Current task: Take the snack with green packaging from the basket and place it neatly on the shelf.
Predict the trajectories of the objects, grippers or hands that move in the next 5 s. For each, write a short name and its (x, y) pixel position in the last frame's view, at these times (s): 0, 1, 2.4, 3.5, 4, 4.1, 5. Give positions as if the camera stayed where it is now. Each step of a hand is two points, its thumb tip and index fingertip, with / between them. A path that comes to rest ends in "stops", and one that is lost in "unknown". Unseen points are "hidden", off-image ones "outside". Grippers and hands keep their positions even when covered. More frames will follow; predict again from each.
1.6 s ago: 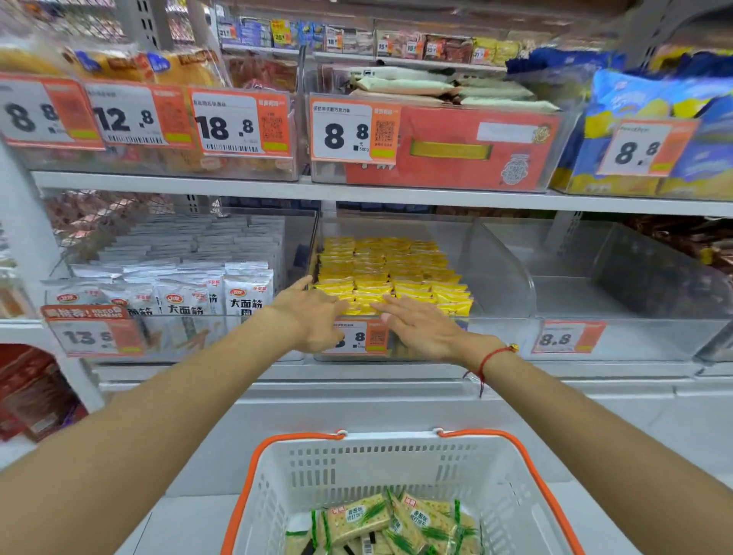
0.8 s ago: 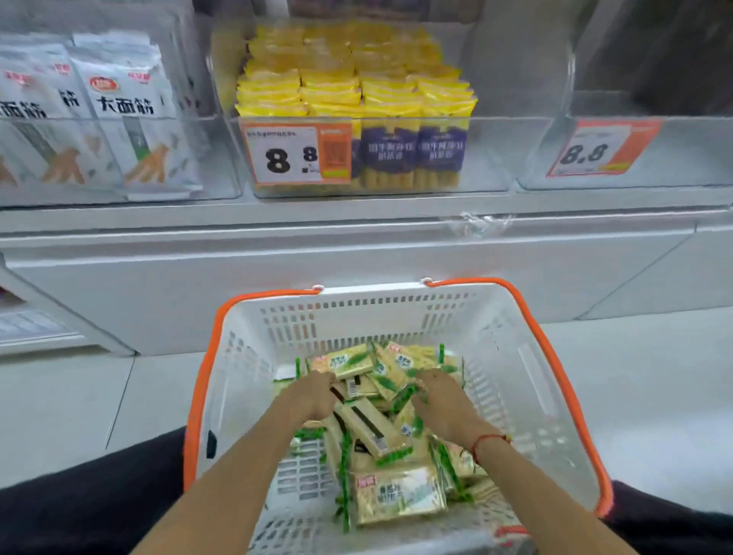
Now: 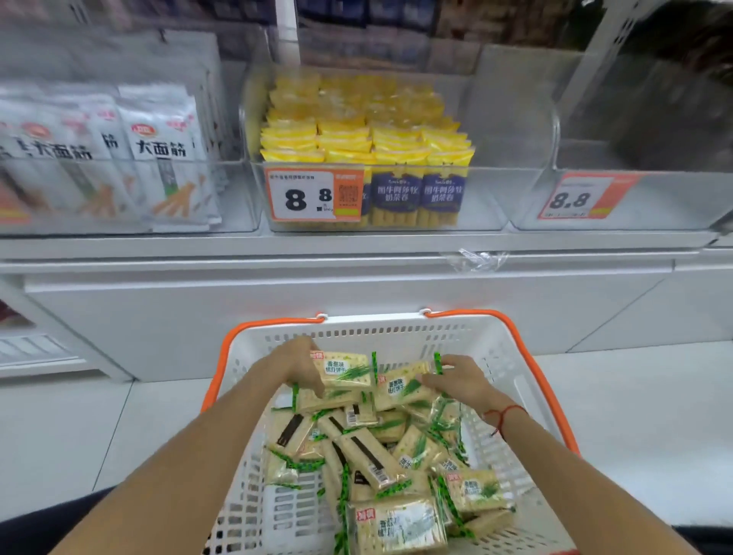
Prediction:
stack of green-trimmed cracker packs: (344, 368) (392, 357) (379, 430) (405, 356) (421, 302) (435, 295) (686, 84)
left hand: (325, 395)/(317, 350) (338, 382)/(350, 371) (333, 399)/(333, 395) (398, 341)/(403, 354) (415, 309)/(409, 312) (427, 306)/(421, 304) (655, 92)/(636, 38)
right hand: (415, 378)/(425, 372) (434, 331)/(419, 334) (433, 440)/(425, 432) (426, 351)/(424, 337) (444, 300)/(437, 282) (457, 294)/(449, 275) (705, 116)/outside

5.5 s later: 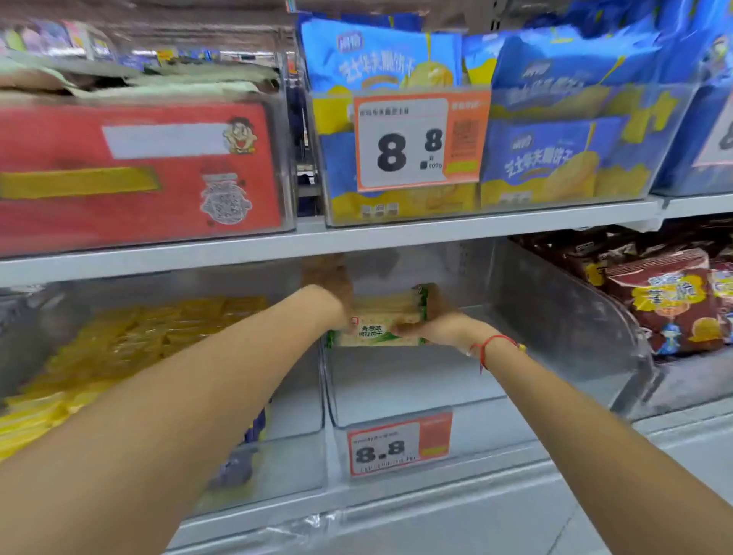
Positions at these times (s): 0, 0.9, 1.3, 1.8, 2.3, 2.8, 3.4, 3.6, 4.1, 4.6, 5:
left hand: (360, 326)/(340, 296) (348, 341)/(361, 313) (345, 338)/(348, 324) (348, 368)/(368, 359) outside outside outside outside outside outside outside
right hand: (391, 331)/(411, 294) (396, 339)/(386, 325) (408, 345)/(383, 329) (408, 361)/(399, 345) outside outside outside outside outside outside outside

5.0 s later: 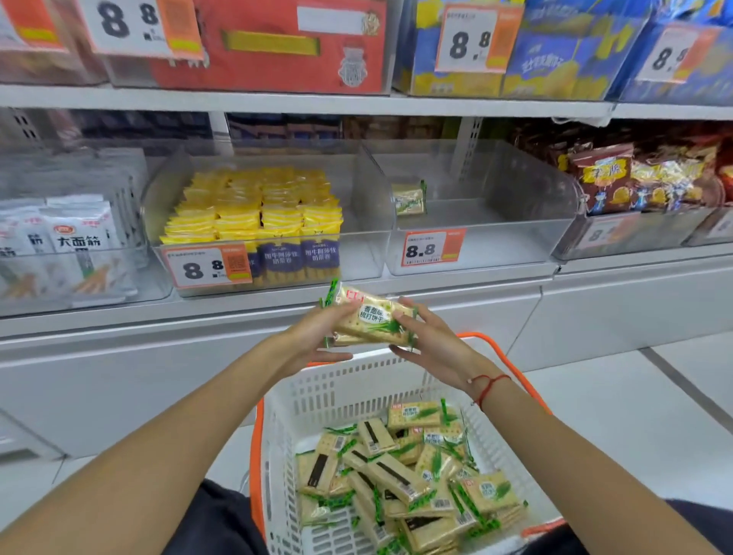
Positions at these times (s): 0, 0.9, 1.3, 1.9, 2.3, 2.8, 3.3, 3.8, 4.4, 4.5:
stack of green-trimmed cracker packs: (370, 317) (336, 351) (368, 332) (396, 277) (450, 187) (472, 139) (424, 194) (417, 198) (413, 206) (412, 206)
left hand: (361, 301)/(365, 310) (333, 336)/(323, 323) (325, 324)/(325, 311) (373, 253)/(376, 274) (410, 242)/(384, 200) (439, 182)/(429, 153) (398, 200)/(392, 191) (389, 212)/(398, 213) (388, 214)/(390, 212) (386, 212)/(384, 220)
right hand: (394, 316)/(393, 303) (396, 418)/(404, 420) (415, 302)/(408, 316) (417, 263)/(416, 260) (438, 250)/(458, 191) (454, 193)/(473, 155) (424, 214)/(430, 196) (416, 218)/(418, 179) (421, 216)/(418, 189) (422, 214)/(416, 202)

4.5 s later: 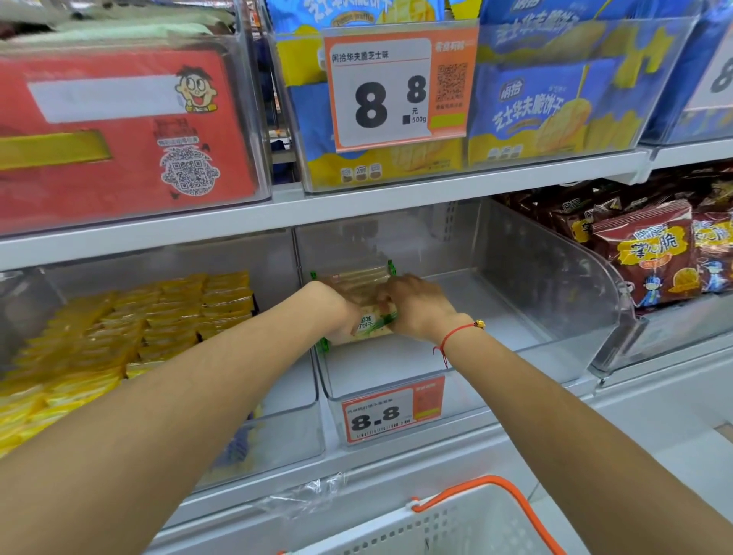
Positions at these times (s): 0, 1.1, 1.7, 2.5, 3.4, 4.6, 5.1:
left hand: (334, 324)/(336, 330) (288, 505)/(318, 471) outside outside outside outside outside
right hand: (389, 314)/(379, 298) (426, 544)/(409, 506) outside outside outside outside outside

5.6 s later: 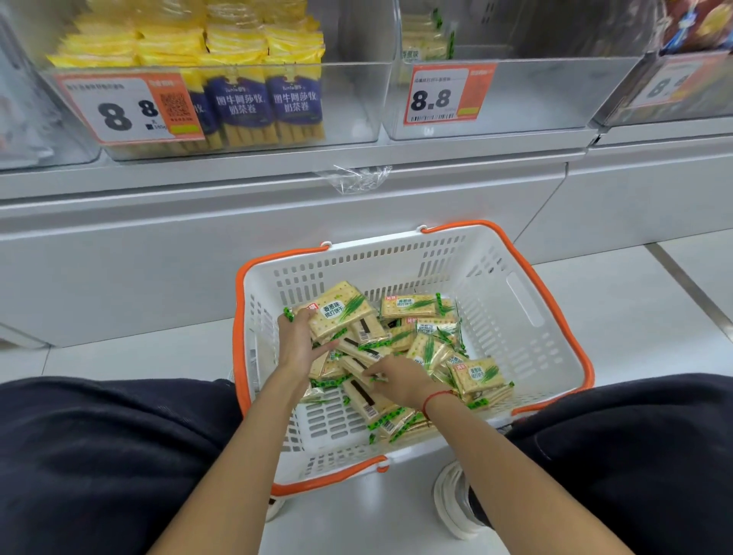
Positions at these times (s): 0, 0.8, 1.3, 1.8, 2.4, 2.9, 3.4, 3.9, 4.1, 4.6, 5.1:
stack of green-trimmed cracker packs: (333, 310) (361, 329) (369, 324) (413, 172) outside (424, 68) (419, 76) (420, 74) (421, 75) (433, 58) (433, 58)
left hand: (314, 311)/(304, 308) (318, 316)/(330, 316) (338, 277)/(341, 287) (417, 162)/(386, 154) outside (409, 54)/(399, 31) (405, 69)/(390, 47) (402, 49)/(407, 52) (405, 50)/(407, 59) outside/(451, 4) (377, 256)/(380, 253)
right hand: (371, 377)/(361, 369) (403, 286)/(392, 288) (412, 298)/(398, 299) (443, 175)/(439, 127) (499, 8)/outside (431, 90)/(447, 36) (441, 84)/(426, 43) (440, 70)/(441, 49) (445, 73)/(439, 54) (491, 11)/(488, 1) (448, 274)/(443, 288)

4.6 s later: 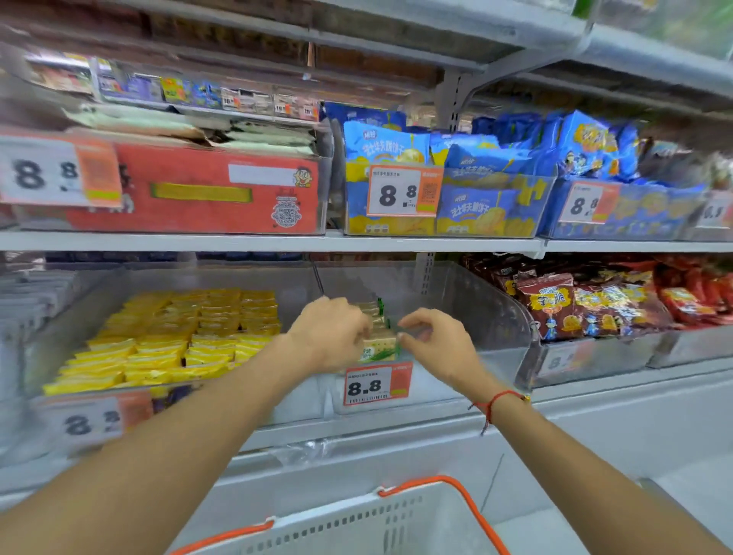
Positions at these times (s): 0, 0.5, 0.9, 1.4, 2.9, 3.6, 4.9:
left hand: (363, 332)/(370, 331) outside outside outside outside outside outside
right hand: (400, 334)/(398, 327) outside outside outside outside/(332, 545) outside outside

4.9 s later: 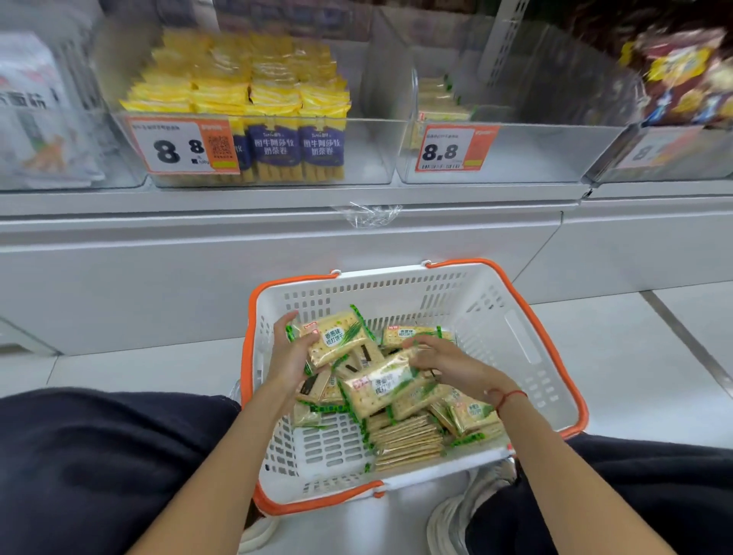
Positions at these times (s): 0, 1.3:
stack of green-trimmed cracker packs: (330, 335) (516, 55)
left hand: (315, 335)/(301, 312) (511, 74)/(479, 38)
right hand: (406, 360)/(397, 350) (551, 44)/(541, 25)

